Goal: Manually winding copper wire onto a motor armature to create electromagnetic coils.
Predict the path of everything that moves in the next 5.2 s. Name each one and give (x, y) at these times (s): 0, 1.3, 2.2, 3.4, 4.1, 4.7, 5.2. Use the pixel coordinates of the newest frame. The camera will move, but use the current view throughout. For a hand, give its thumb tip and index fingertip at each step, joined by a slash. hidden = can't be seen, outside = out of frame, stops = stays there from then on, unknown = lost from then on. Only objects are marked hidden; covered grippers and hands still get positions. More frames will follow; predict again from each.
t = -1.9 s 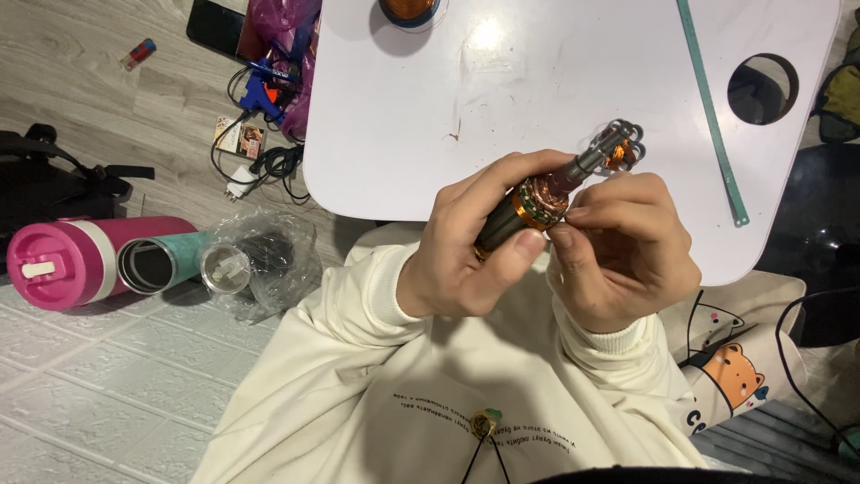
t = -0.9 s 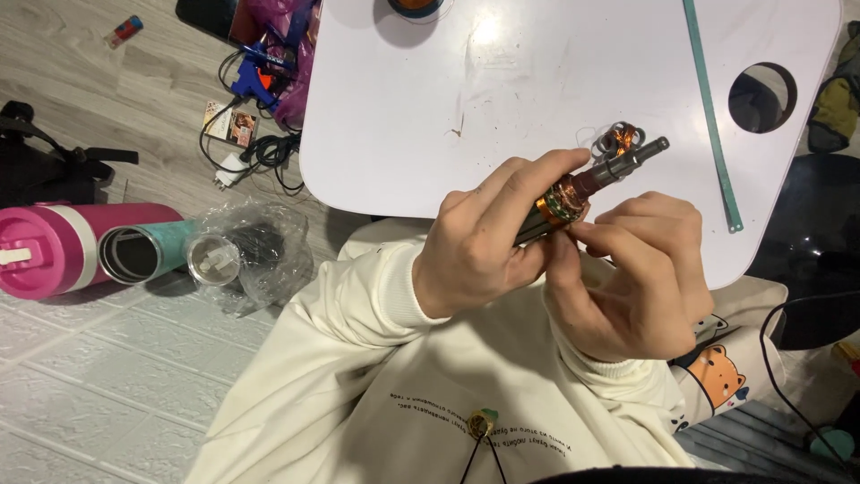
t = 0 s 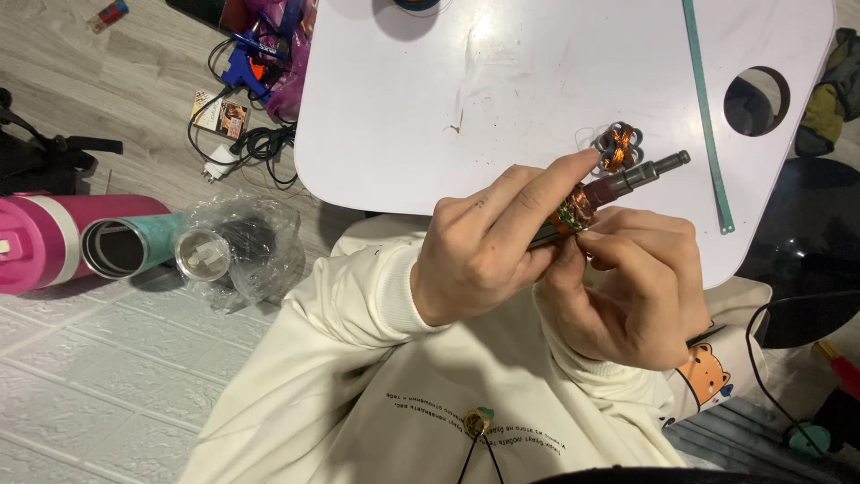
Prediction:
motor armature with copper windings: (572, 211) (575, 206) (580, 210) (583, 219) (591, 221) (585, 218) (563, 196)
left hand: (574, 205)/(580, 151) (570, 200)/(583, 149) (579, 199)/(587, 153) (574, 196)/(597, 165) (591, 207)/(612, 172) (594, 221)/(599, 158) (584, 230)/(594, 170)
right hand: (565, 232)/(591, 235) (569, 225)/(591, 233) (570, 229)/(596, 238) (570, 242)/(596, 250) (580, 237)/(606, 249) (620, 261)/(649, 264) (594, 232)/(603, 225)

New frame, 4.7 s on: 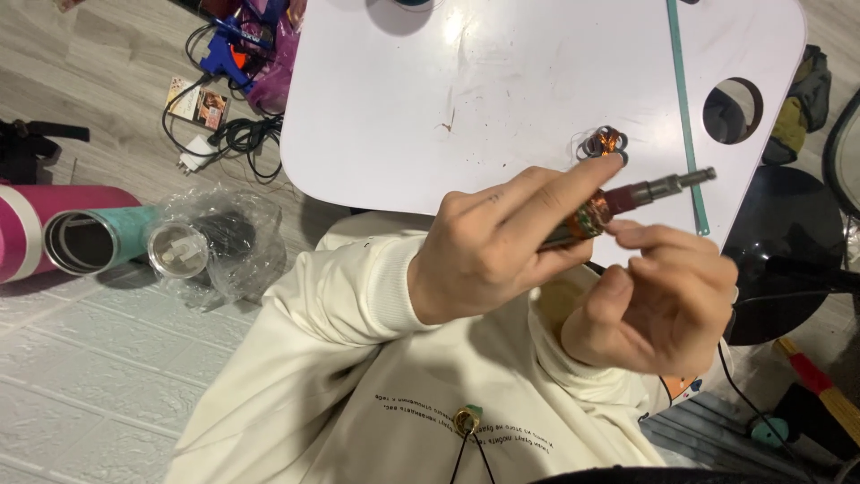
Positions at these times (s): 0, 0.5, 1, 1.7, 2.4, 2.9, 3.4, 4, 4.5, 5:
motor armature with copper windings: (586, 218) (565, 195) (584, 181) (577, 178) (573, 175) (562, 167) (563, 170) (546, 153) (517, 146) (549, 144)
left hand: (592, 222)/(604, 158) (585, 231)/(596, 170) (594, 221)/(608, 144) (562, 205)/(598, 159) (567, 171)/(594, 134) (569, 185)/(587, 133) (549, 172)/(581, 137) (553, 167)/(574, 120) (513, 138)/(540, 126) (556, 161)/(580, 114)
right hand: (620, 261)/(649, 265) (592, 232)/(601, 225) (588, 215)/(603, 215) (581, 210)/(602, 200) (591, 199)/(599, 174) (563, 189)/(578, 164) (574, 187)/(580, 186) (545, 171)/(551, 181) (530, 161)/(532, 173) (556, 166)/(561, 164)

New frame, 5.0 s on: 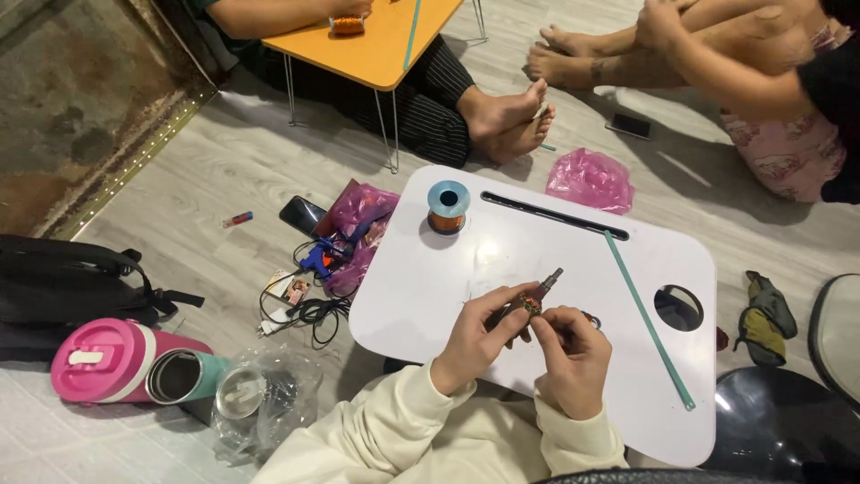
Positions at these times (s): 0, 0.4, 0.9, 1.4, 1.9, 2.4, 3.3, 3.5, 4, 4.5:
motor armature with copper windings: (521, 307) (520, 312) (522, 315) (527, 308) (524, 316) (529, 321) (521, 307) (540, 287) (567, 267) (560, 266)
left hand: (526, 316)/(539, 290) (518, 314)/(534, 296) (512, 312)/(533, 298) (523, 313)/(538, 285) (523, 330)/(538, 299) (520, 329)/(541, 304) (538, 329)/(538, 284) (558, 312)/(557, 266) (582, 296)/(584, 247) (575, 291)/(580, 252)
right hand: (536, 327)/(539, 325) (523, 326)/(529, 333) (535, 326)/(537, 336) (530, 322)/(535, 330) (528, 329)/(534, 337) (535, 336)/(538, 344) (542, 340)/(544, 343) (556, 320)/(555, 316) (582, 308)/(587, 299) (582, 305)/(583, 287)

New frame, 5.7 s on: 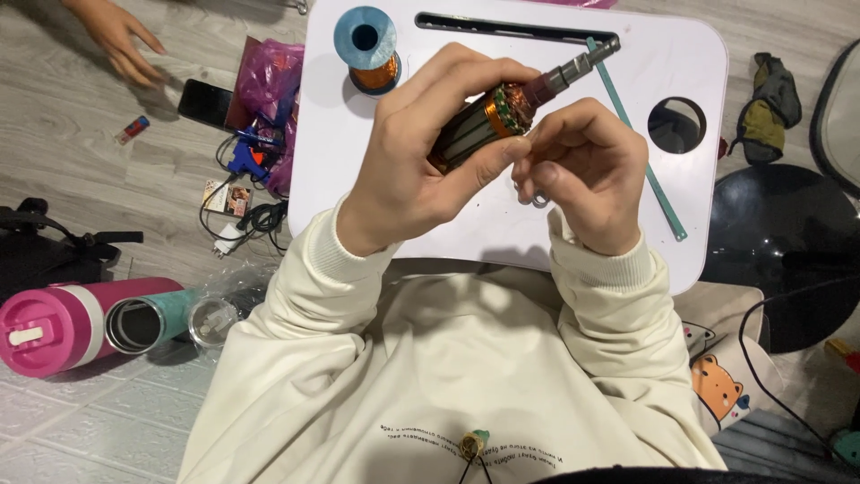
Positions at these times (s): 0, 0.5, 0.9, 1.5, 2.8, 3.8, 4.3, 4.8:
motor armature with copper windings: (500, 113) (496, 124) (508, 134) (496, 137) (474, 121) (459, 115) (456, 115) (451, 118)
left hand: (529, 150)/(530, 78) (518, 159)/(515, 97) (527, 170)/(528, 107) (519, 172)/(518, 108) (512, 156)/(501, 88) (498, 145)/(485, 76) (496, 148)/(483, 79) (490, 150)/(476, 83)
right hand: (534, 170)/(542, 138) (553, 165)/(553, 157) (565, 170)/(550, 159) (538, 172)/(530, 171) (551, 163)/(543, 160) (555, 159)/(548, 162) stops

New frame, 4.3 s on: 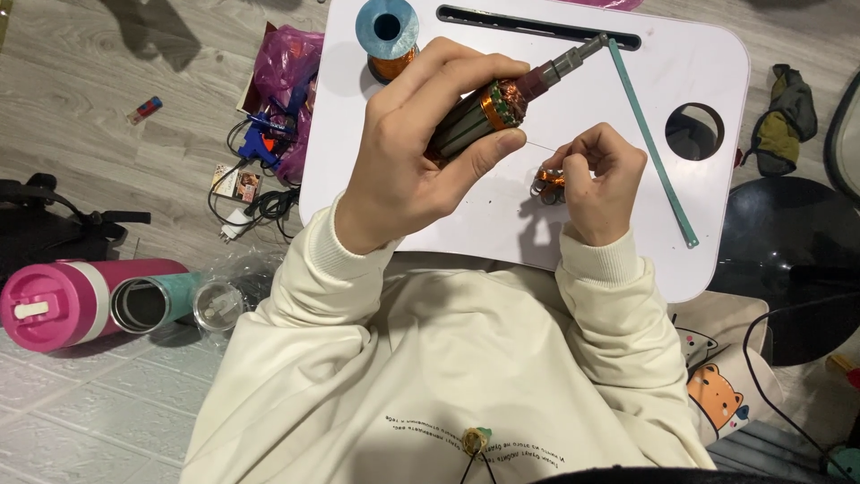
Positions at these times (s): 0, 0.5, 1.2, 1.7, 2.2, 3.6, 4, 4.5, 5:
motor armature with copper windings: (493, 106) (488, 109) (489, 115) (484, 114) (480, 108) (414, 74) (393, 67) (385, 66) (432, 141)
left hand: (529, 141)/(523, 71) (523, 143)/(516, 75) (519, 148)/(517, 82) (517, 148)/(511, 83) (511, 142)/(505, 74) (462, 96)/(434, 32) (442, 87)/(413, 22) (424, 81)/(402, 21) (468, 162)/(455, 106)
right hand: (574, 160)/(570, 165) (573, 164)/(569, 170) (569, 168)/(568, 173) (568, 169)/(566, 174) (574, 167)/(568, 171) (577, 173)/(570, 176) (576, 173)/(570, 179) (580, 195)/(587, 171) (586, 274)/(589, 251)

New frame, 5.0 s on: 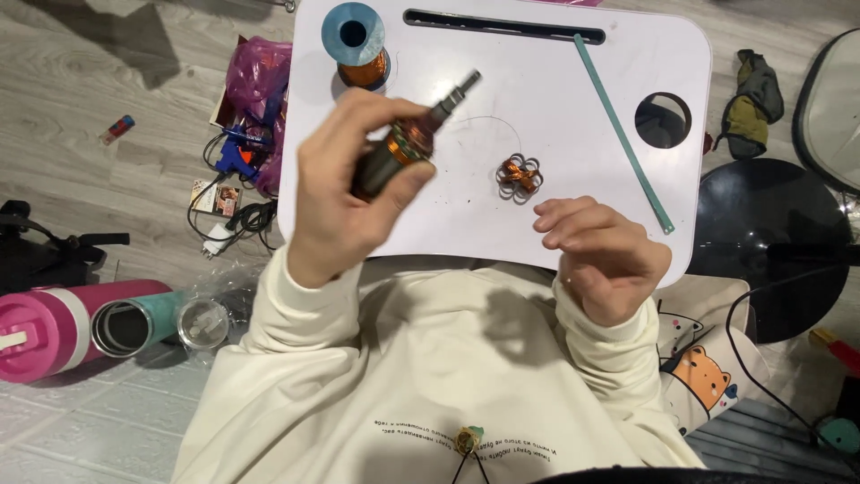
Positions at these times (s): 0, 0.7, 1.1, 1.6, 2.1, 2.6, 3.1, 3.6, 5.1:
motor armature with copper windings: (400, 145) (465, 184) (463, 178) (472, 185) (470, 189) (484, 177) (480, 186) (482, 182) (485, 193)
left hand: (437, 165)/(422, 108) (492, 208)/(486, 157) (493, 202)/(480, 144) (460, 201)/(491, 155) (465, 220)/(487, 160) (471, 183)/(502, 143) (467, 212)/(495, 159) (469, 199)/(503, 143) (482, 222)/(503, 167)
right hand: (567, 271)/(568, 248) (495, 216)/(498, 186) (499, 203)/(500, 210) (506, 204)/(505, 207) (507, 206)/(506, 208) (511, 199)/(508, 197) (505, 206)/(510, 212) (501, 205)/(509, 211) (510, 218)/(519, 221)

